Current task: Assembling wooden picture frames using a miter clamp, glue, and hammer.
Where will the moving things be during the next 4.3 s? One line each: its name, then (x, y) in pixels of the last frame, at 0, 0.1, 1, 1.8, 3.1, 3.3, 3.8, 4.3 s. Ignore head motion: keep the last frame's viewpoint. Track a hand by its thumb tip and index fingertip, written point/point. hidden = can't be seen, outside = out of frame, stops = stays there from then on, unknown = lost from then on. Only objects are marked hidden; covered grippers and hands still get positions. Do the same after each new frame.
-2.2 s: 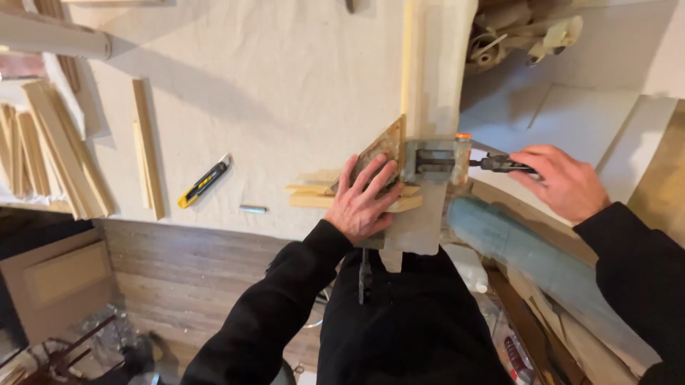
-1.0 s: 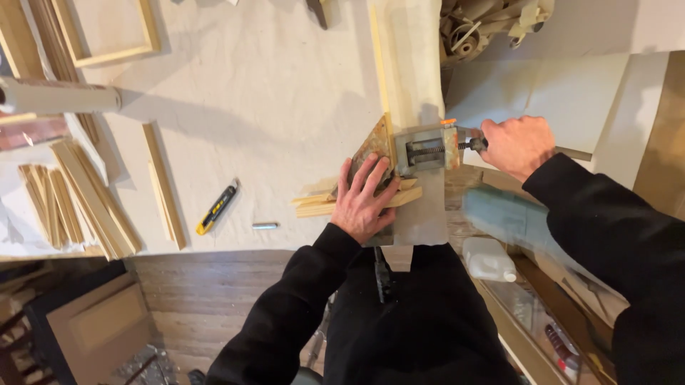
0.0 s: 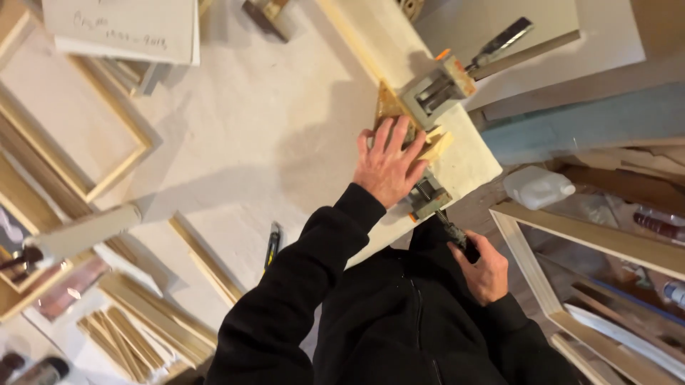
metal miter clamp with black screw handles: (412, 120) (409, 122) (402, 161) stops
long wooden frame strip: (364, 56) (364, 56) (364, 56) (364, 56) (395, 87) (394, 89) (386, 91) (379, 96)
short wooden frame strip: (428, 150) (428, 150) (391, 181) (399, 200) (376, 215) stops
left hand: (423, 162)/(419, 133) (421, 165)/(419, 136) (356, 211)/(362, 200) (352, 215)/(362, 198) (350, 217)/(358, 199) (354, 215)/(362, 196) (394, 212)/(428, 178) (394, 215)/(421, 179)
right hand: (453, 249)/(465, 234) (445, 249)/(468, 222) (405, 211)/(430, 165) (410, 215)/(429, 179) (435, 170)/(442, 167) (434, 171)/(441, 170) (430, 174)/(439, 172) (441, 172)/(438, 171)

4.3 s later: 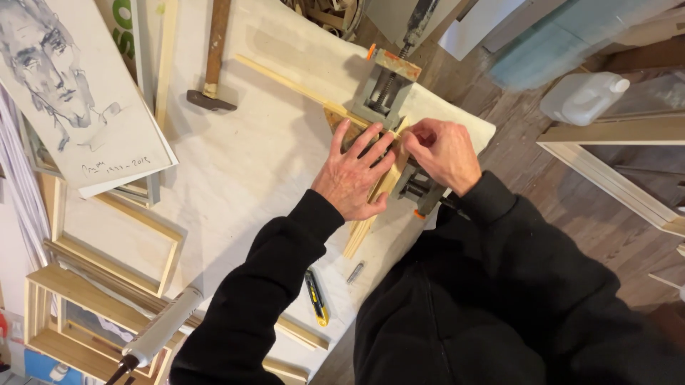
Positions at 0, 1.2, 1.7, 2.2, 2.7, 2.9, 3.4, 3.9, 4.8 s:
right hand: (409, 133)/(410, 133) (409, 159)/(416, 132) (438, 191)/(451, 165) (370, 239)/(368, 219) (368, 236)/(369, 216) (412, 222)/(416, 217) (407, 253)/(406, 242) (346, 271)/(346, 246) (351, 241)/(348, 231)

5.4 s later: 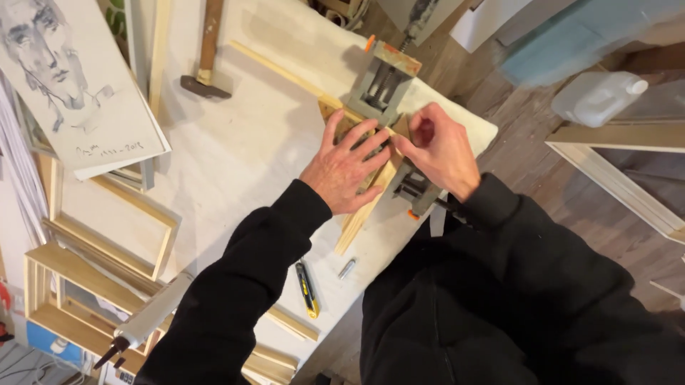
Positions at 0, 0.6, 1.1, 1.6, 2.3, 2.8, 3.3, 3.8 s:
metal miter clamp with black screw handles: (375, 135) (378, 140) (371, 135) (371, 133) (372, 141) (383, 111) stops
long wooden frame strip: (312, 89) (315, 90) (315, 90) (315, 90) (315, 90) (317, 84) (310, 64) (315, 70)
left hand: (380, 188)/(388, 146) (383, 191)/(393, 147) (380, 187)/(390, 145) (390, 149)/(393, 132) (395, 136)/(393, 132) (394, 160)/(383, 127) (394, 160)/(374, 132) (391, 154)/(379, 117)
right hand: (396, 139)/(419, 131) (469, 240)/(477, 210) (476, 203)/(453, 225) (472, 210)/(465, 233) (470, 224)/(462, 230) (401, 125)/(418, 121) (396, 115)/(415, 109) (429, 116)/(451, 105)

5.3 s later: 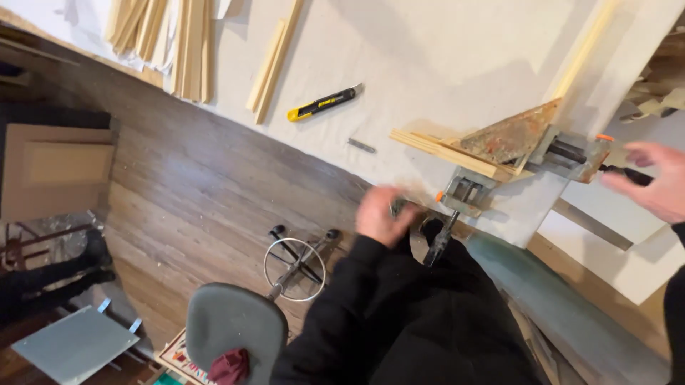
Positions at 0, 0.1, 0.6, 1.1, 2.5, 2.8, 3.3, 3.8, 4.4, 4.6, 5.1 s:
small metal strip of nails: (362, 145) (362, 145) (364, 163) (364, 184) (375, 203) (382, 206) (385, 214) (385, 210) (372, 185) (357, 147) (359, 131)
left hand: (413, 208)/(405, 191) (362, 165)/(363, 142) (363, 168)/(364, 155) (365, 190)/(373, 186) (373, 208)/(376, 206) (381, 211)/(384, 210) (383, 218)/(387, 219) (383, 211)/(388, 211) (375, 191)/(380, 189) (365, 158)/(367, 151) (392, 159)/(392, 142)
right hand: (602, 177)/(620, 154) (602, 177)/(618, 161) (381, 182)/(379, 161) (372, 194)/(366, 177) (390, 211)/(387, 200) (393, 211)/(390, 202) (400, 218)/(397, 210) (401, 211)/(394, 204) (425, 189)/(420, 188) (434, 184)/(427, 184) (515, 159)/(516, 150)

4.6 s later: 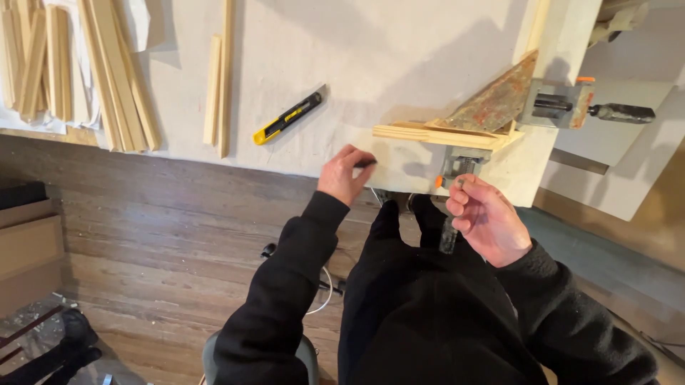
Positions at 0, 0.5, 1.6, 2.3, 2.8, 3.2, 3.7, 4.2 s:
small metal strip of nails: (365, 164) (368, 147) stops
wooden-handled hammer: hidden hidden hidden (587, 168) (561, 178) (552, 177) (557, 181) (634, 199)
left hand: (375, 172)/(374, 165) (407, 167)/(406, 151) (513, 140)/(515, 135) (509, 140)/(510, 139) (508, 144)/(509, 140) (506, 144)/(505, 139) (506, 143)/(507, 139) (513, 150)/(522, 90)
right hand: (468, 185)/(461, 187) (532, 137)/(531, 128) outside (607, 214)/(601, 195) (584, 228)/(581, 203) (575, 226)/(577, 202) (581, 230)/(584, 203) (631, 267)/(640, 236)

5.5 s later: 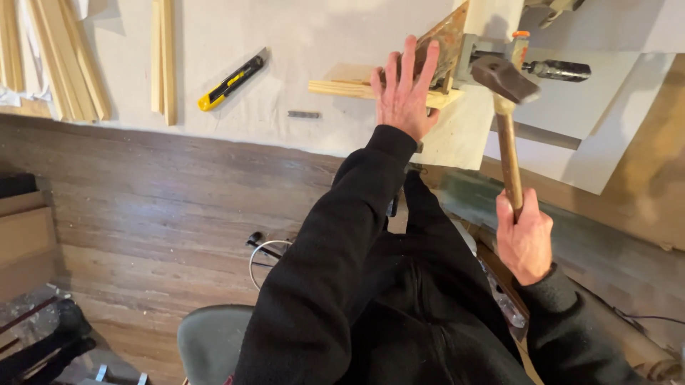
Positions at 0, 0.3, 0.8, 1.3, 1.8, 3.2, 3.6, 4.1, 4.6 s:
metal miter clamp with black screw handles: (447, 62) (447, 62) (447, 62) (447, 62) (430, 87) (440, 94) (441, 92) (436, 86) (441, 76)
short wooden frame strip: (375, 92) (375, 92) (375, 92) (375, 92) (375, 92) (375, 92) (375, 92) (375, 92) (367, 104)
wooden-handled hammer: (507, 144) (510, 140) (483, 150) outside outside hidden hidden hidden hidden
left hand: (433, 109)/(433, 42) (432, 113)/(432, 45) (434, 116)/(433, 45) (442, 137)/(417, 83) (412, 189)/(394, 190) (408, 211)/(401, 206) (392, 201)/(411, 200) (384, 205)/(409, 201) (418, 120)/(391, 81)
right hand: (499, 198)/(506, 199) (497, 192)/(507, 195) (491, 191)/(501, 192) (641, 37)/(648, 34) outside (571, 75)/(562, 84) (574, 74)/(585, 59) (563, 85)/(581, 64) (570, 76)/(590, 51)

